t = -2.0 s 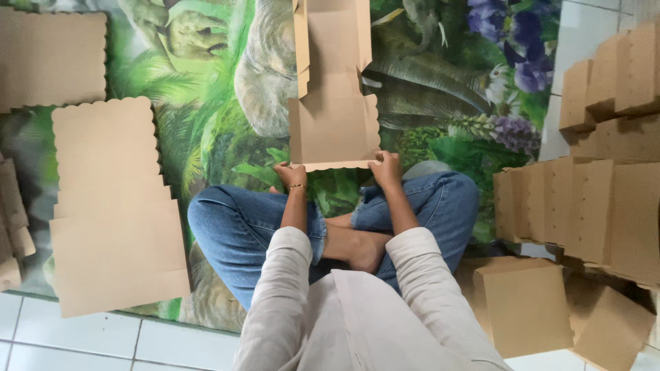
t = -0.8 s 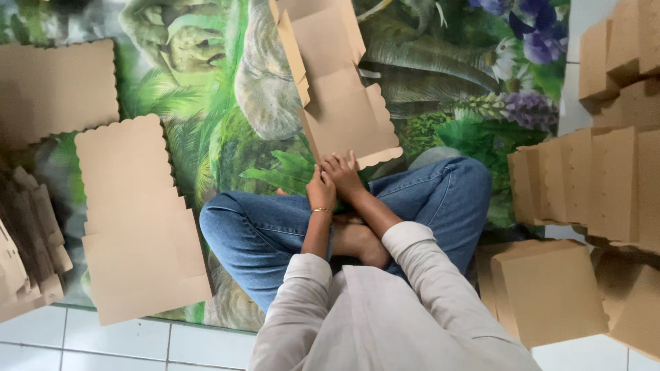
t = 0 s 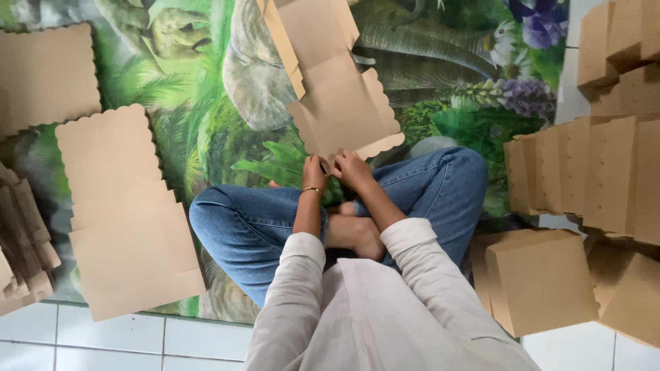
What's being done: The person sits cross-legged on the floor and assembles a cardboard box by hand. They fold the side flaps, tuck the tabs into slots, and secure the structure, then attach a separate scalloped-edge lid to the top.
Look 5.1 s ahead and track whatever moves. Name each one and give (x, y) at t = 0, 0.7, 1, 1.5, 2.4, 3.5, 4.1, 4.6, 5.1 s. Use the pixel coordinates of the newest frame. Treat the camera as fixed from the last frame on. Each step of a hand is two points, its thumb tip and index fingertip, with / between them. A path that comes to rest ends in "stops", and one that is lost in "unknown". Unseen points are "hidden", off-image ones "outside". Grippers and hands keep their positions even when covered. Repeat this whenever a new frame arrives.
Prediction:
brown cardboard box with scalloped lid: (329, 75) (326, 69) (328, 70) (308, 100) (277, 96) (319, 66) (267, 80) (269, 81) (273, 83)
left hand: (326, 167)/(323, 163) (314, 158)/(308, 154) (355, 151)/(327, 136) (353, 130)/(316, 106) (277, 144)/(284, 140) (303, 143)/(306, 149) (315, 149)/(316, 153) (316, 152)/(316, 159) (326, 153)/(324, 152)
right hand: (333, 169)/(339, 165) (381, 137)/(385, 132) (353, 156)/(352, 154) (322, 175)/(327, 172) (372, 124)/(361, 93) (319, 188)/(310, 154) (313, 161)/(314, 155) (312, 159)/(314, 150) (327, 163)/(328, 153)

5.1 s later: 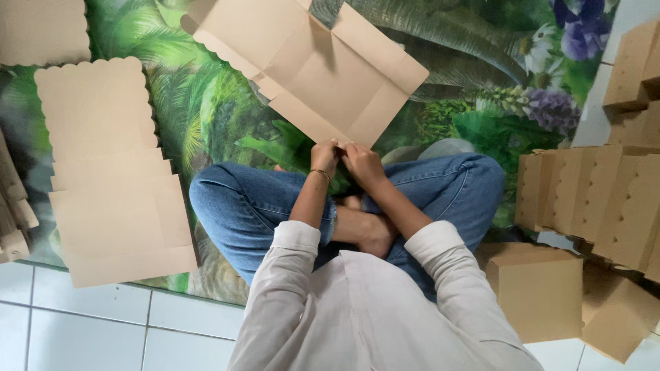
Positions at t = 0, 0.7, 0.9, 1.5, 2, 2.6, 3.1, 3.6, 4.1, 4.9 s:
brown cardboard box with scalloped lid: (294, 58) (325, 48) (329, 46) (329, 45) (322, 53) (318, 65) stops
left hand: (338, 141)/(336, 140) (301, 137)/(296, 135) (323, 131)/(289, 128) (309, 146)/(305, 139) (306, 156)/(301, 153) (296, 144)/(291, 149) (360, 163)/(358, 148) (353, 143)/(353, 139) (352, 143)/(350, 140) (348, 145)/(347, 142)
right hand: (343, 157)/(345, 146) (373, 127)/(380, 120) (399, 121)/(411, 113) (378, 134)/(388, 111) (368, 143)/(370, 145) (368, 136)/(379, 137) (351, 140)/(361, 145) (360, 143)/(362, 146) (358, 139)/(357, 145) (355, 142)/(353, 143)

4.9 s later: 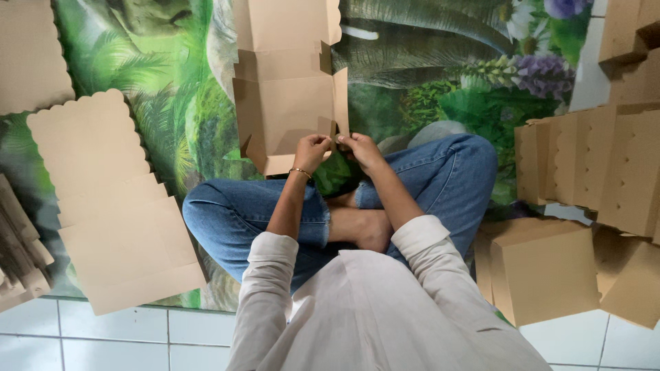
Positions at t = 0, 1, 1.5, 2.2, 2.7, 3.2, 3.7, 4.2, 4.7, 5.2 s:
brown cardboard box with scalloped lid: (289, 65) (290, 66) (292, 66) (293, 70) (292, 70) (290, 74) (303, 81) (311, 80) (317, 79) (316, 79)
left hand: (333, 141)/(332, 139) (336, 142)/(335, 140) (342, 143)/(340, 138) (343, 141)/(342, 137) (347, 143)/(345, 138) (345, 140)/(339, 131) (297, 167)/(290, 168) (302, 170)/(296, 169) (309, 162)/(304, 159) (310, 166)/(301, 160)
right hand: (339, 138)/(338, 139) (338, 142)/(341, 144) (342, 138)/(345, 141) (347, 142)/(348, 144) (350, 143)/(351, 142) (346, 139)/(355, 145) (308, 163)/(325, 147) (316, 163)/(323, 169) stops

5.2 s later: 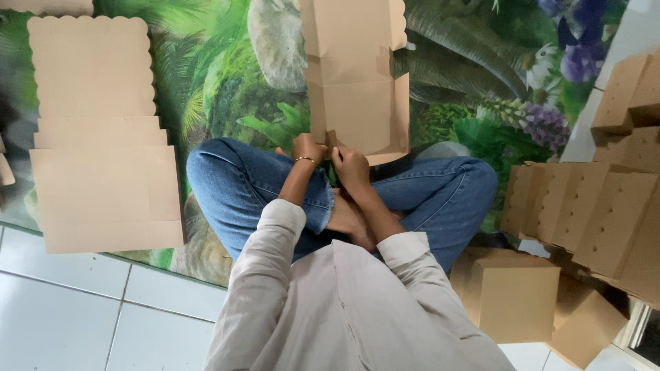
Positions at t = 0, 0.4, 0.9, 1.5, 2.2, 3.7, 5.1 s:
left hand: (324, 151)/(315, 143) (324, 148)/(319, 149) (331, 143)/(322, 145) (334, 146)/(327, 154) (335, 146)/(309, 133) (327, 147)/(327, 150) (330, 145)/(327, 149)
right hand: (335, 149)/(338, 156) (336, 146)/(339, 151) (335, 144)/(340, 146) (336, 146)/(333, 147) (342, 141)/(338, 141) (339, 138)/(335, 136) (339, 144)/(336, 148)

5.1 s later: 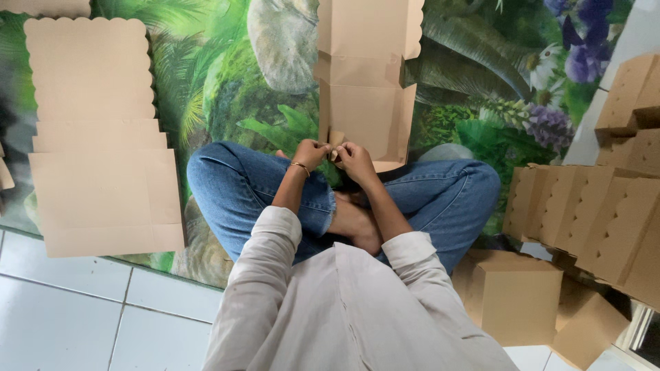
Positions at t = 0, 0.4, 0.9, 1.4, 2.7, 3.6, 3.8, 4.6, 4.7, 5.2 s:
left hand: (331, 148)/(328, 152) (332, 149)/(328, 152) (332, 150)/(324, 154) (331, 149)/(326, 152) (331, 155)/(330, 148) (334, 144)/(331, 145) (333, 144)/(331, 145) (330, 154)/(320, 136) (329, 157)/(320, 137) (321, 146)/(315, 131)
right hand: (340, 148)/(337, 152) (337, 147)/(334, 151) (334, 153)/(336, 149) (334, 150)/(334, 145) (337, 150)/(339, 148) (337, 151)/(337, 148) (336, 153)/(334, 151) (323, 149)/(323, 149) (325, 154)/(326, 151) (355, 130)/(356, 122)

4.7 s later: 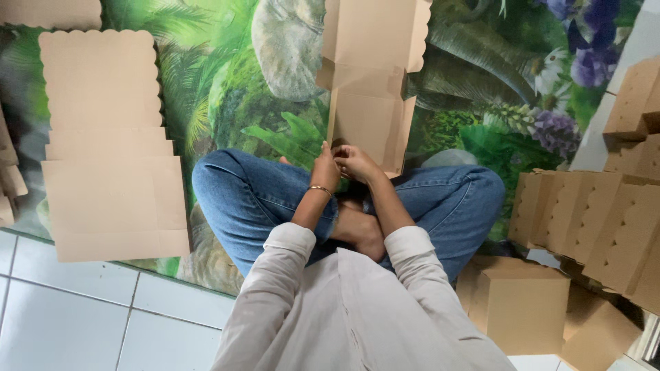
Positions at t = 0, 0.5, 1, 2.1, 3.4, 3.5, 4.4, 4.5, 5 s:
brown cardboard box with scalloped lid: (368, 81) (365, 79) (369, 76) (366, 111) (357, 97) (358, 97) (352, 101) stops
left hand: (333, 163)/(325, 143) (325, 152)/(320, 138) (326, 70)/(322, 74) (328, 119)/(325, 107) (330, 83)/(305, 80) (358, 90)/(337, 82) (384, 116)/(386, 116) stops
right hand: (330, 160)/(330, 157) (359, 136)/(360, 128) (406, 82)/(410, 83) (405, 98)/(444, 87) (387, 84)/(393, 92) (386, 88)/(390, 91) (390, 120)/(391, 125) (389, 118)/(390, 122) (389, 115)/(392, 117)

